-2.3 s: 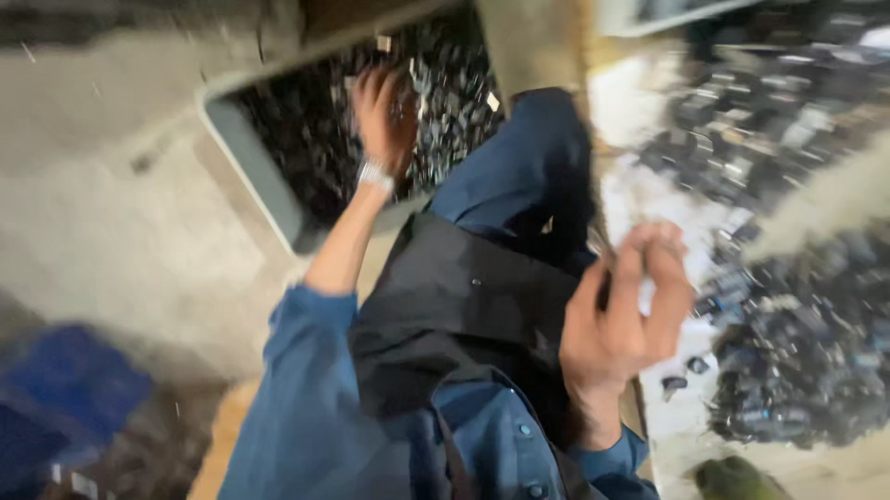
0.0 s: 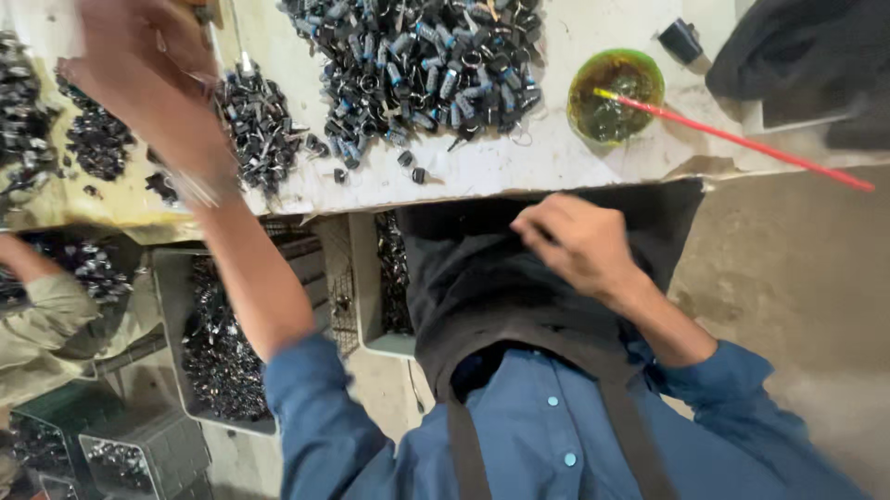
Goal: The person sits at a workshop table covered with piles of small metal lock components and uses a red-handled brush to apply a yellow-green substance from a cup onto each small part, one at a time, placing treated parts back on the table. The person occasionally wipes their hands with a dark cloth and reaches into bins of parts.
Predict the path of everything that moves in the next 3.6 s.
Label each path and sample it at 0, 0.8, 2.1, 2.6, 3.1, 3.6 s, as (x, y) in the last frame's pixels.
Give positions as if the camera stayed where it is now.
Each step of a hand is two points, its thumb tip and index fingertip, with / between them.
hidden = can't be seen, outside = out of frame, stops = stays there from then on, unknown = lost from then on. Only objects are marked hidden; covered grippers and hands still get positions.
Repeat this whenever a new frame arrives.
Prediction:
red-handled brush: (734, 139) (734, 139) (734, 139) (734, 139) (784, 166) (680, 190)
grey lock cylinder with key: (349, 150) (357, 153) (503, 195) (497, 202) (503, 188) (511, 185)
left hand: (234, 31)/(231, 33) (370, 152)/(345, 148) (497, 208)/(482, 178) (492, 209)/(476, 185) (503, 196)/(486, 174) (507, 194)/(488, 168)
right hand: (513, 239)/(513, 226) (515, 205)/(504, 157) (511, 188)/(513, 179) (560, 182)/(567, 177) (822, 166)/(790, 163) (734, 184)/(704, 188)

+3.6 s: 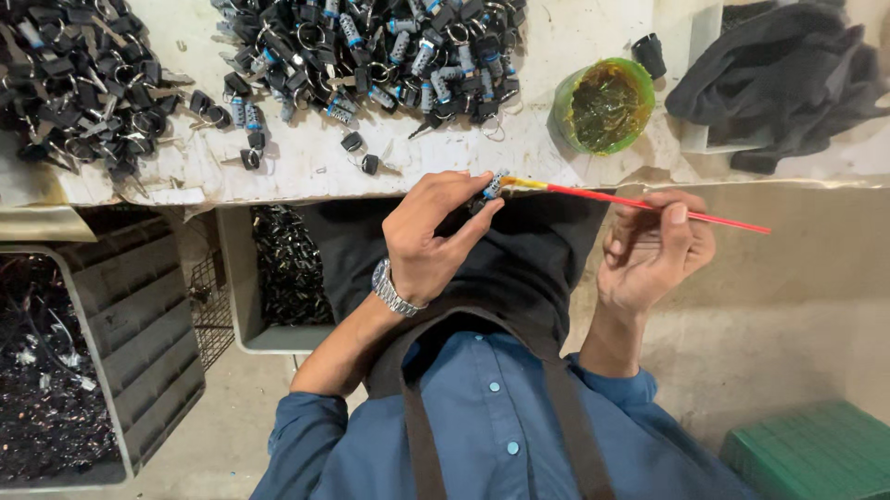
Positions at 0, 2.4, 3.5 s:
red-handled brush: (636, 204) (559, 351) hidden
left hand: (492, 203)/(480, 174) (383, 360)/(386, 338) (369, 210)/(363, 189)

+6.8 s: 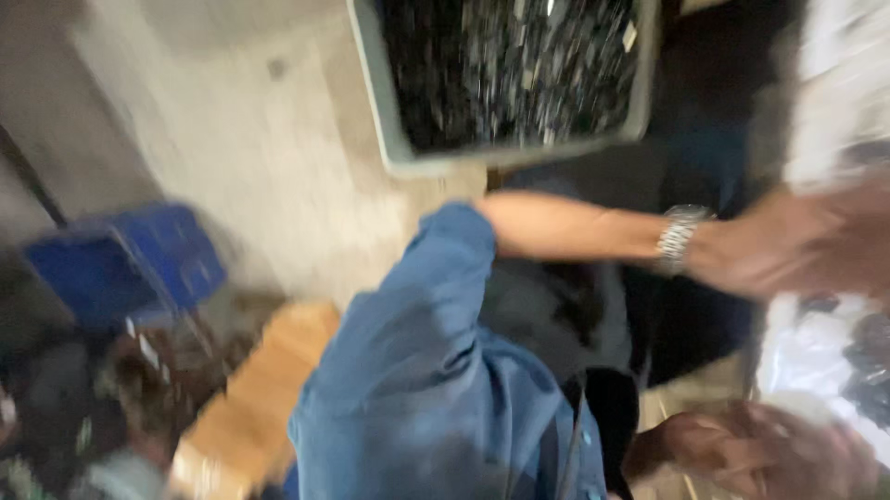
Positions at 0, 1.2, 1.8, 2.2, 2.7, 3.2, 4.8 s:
grey lock cylinder with key: hidden outside outside (847, 460) (784, 470) (787, 464) hidden
right hand: (817, 418)/(817, 398) (753, 373)/(762, 354) (776, 450)/(777, 438) (761, 455)/(781, 456) (770, 464)/(784, 479) outside outside

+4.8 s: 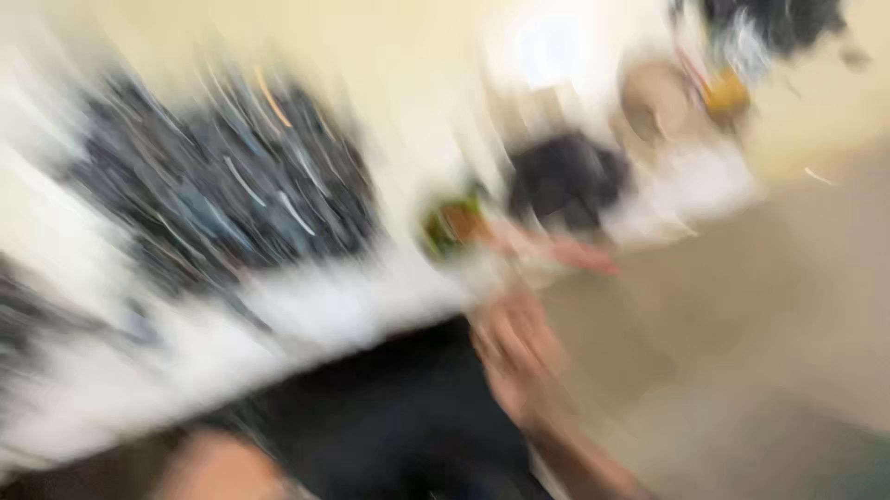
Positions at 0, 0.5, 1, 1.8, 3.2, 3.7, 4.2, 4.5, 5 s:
grey lock cylinder with key: hidden hidden hidden hidden hidden (172, 309) (161, 304) (341, 306) (371, 315)
pair of black-headed keys: (249, 323) (249, 323) (249, 323) (184, 342) (347, 336) hidden hidden hidden hidden
right hand: (531, 304)/(513, 294) (393, 333)/(386, 324) (357, 333)/(337, 286) (362, 290)/(348, 281) (395, 306)/(391, 300) (348, 302)/(343, 295) (359, 320)/(355, 311) (376, 318)/(375, 306) (400, 327)/(405, 314)

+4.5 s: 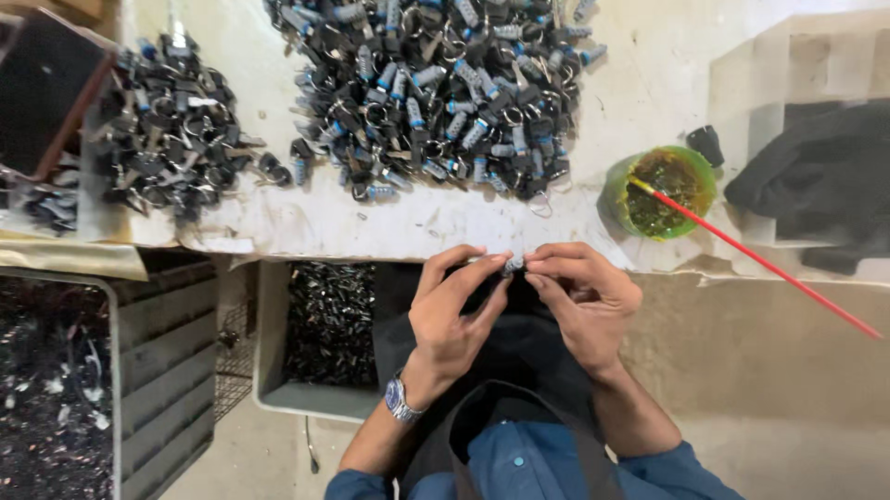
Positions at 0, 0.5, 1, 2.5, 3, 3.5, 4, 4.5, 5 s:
red-handled brush: (755, 257) (755, 257) (762, 270) (765, 265) (765, 265) (765, 265) (769, 282) (699, 306) (766, 273)
grey lock cylinder with key: (513, 262) (541, 285) (552, 293) hidden hidden hidden hidden hidden hidden
grey lock cylinder with key: (378, 190) (378, 190) (378, 190) (381, 208) (505, 281) (523, 287) (520, 280) (540, 282) (355, 293)
left hand: (504, 280)/(499, 255) (523, 294)/(529, 283) (543, 304)/(539, 284) (381, 226)/(378, 211) (510, 296)/(495, 273) (516, 300)/(506, 289) (522, 295)/(509, 268) (541, 299)/(525, 278) (378, 310)/(346, 288)
right hand: (534, 278)/(540, 268) (554, 295)/(566, 287) (792, 293)/(767, 268) (497, 277)/(512, 224) (559, 293)/(563, 288) (536, 293)/(547, 287) (815, 294)/(778, 271) (763, 322)/(713, 316) (756, 285)/(724, 261)

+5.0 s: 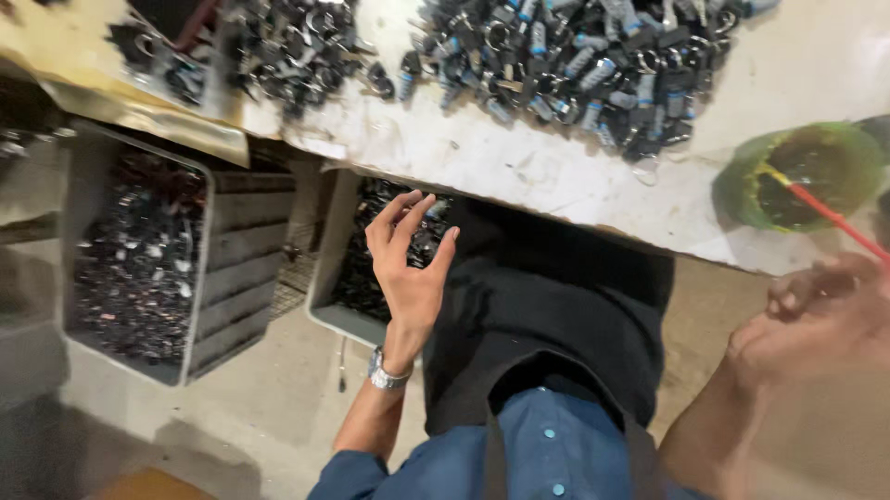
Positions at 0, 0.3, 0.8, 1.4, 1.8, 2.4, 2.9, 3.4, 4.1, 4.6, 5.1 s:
red-handled brush: (830, 215) (830, 215) (830, 215) (830, 215) (830, 215) outside (814, 320) outside stops
grey lock cylinder with key: (405, 83) (408, 82) (402, 161) (589, 227) (617, 245) (634, 257) (642, 241) (442, 239) hidden hidden hidden
grey lock cylinder with key: hidden hidden (609, 140) (609, 140) (609, 140) (609, 140) (609, 140) (609, 140) (609, 140) (608, 224) (646, 267)
left hand: (454, 231)/(430, 201) (418, 98)/(393, 84) (412, 164)/(391, 146) (584, 240)/(584, 208) (605, 253)/(607, 229) (629, 269)/(636, 240) (638, 260)/(642, 225) (427, 262)/(442, 224) (582, 175)/(615, 152) (613, 237)/(626, 207) (643, 278)/(647, 256)
right hand: (888, 305)/(852, 272) (715, 278)/(715, 270) (587, 204)/(621, 156) (644, 232)/(655, 220) (632, 251)/(648, 246) outside (883, 355)/(832, 334) (841, 274)/(820, 282) (640, 274)/(648, 268) (659, 268)/(668, 262) (663, 274)/(684, 273)

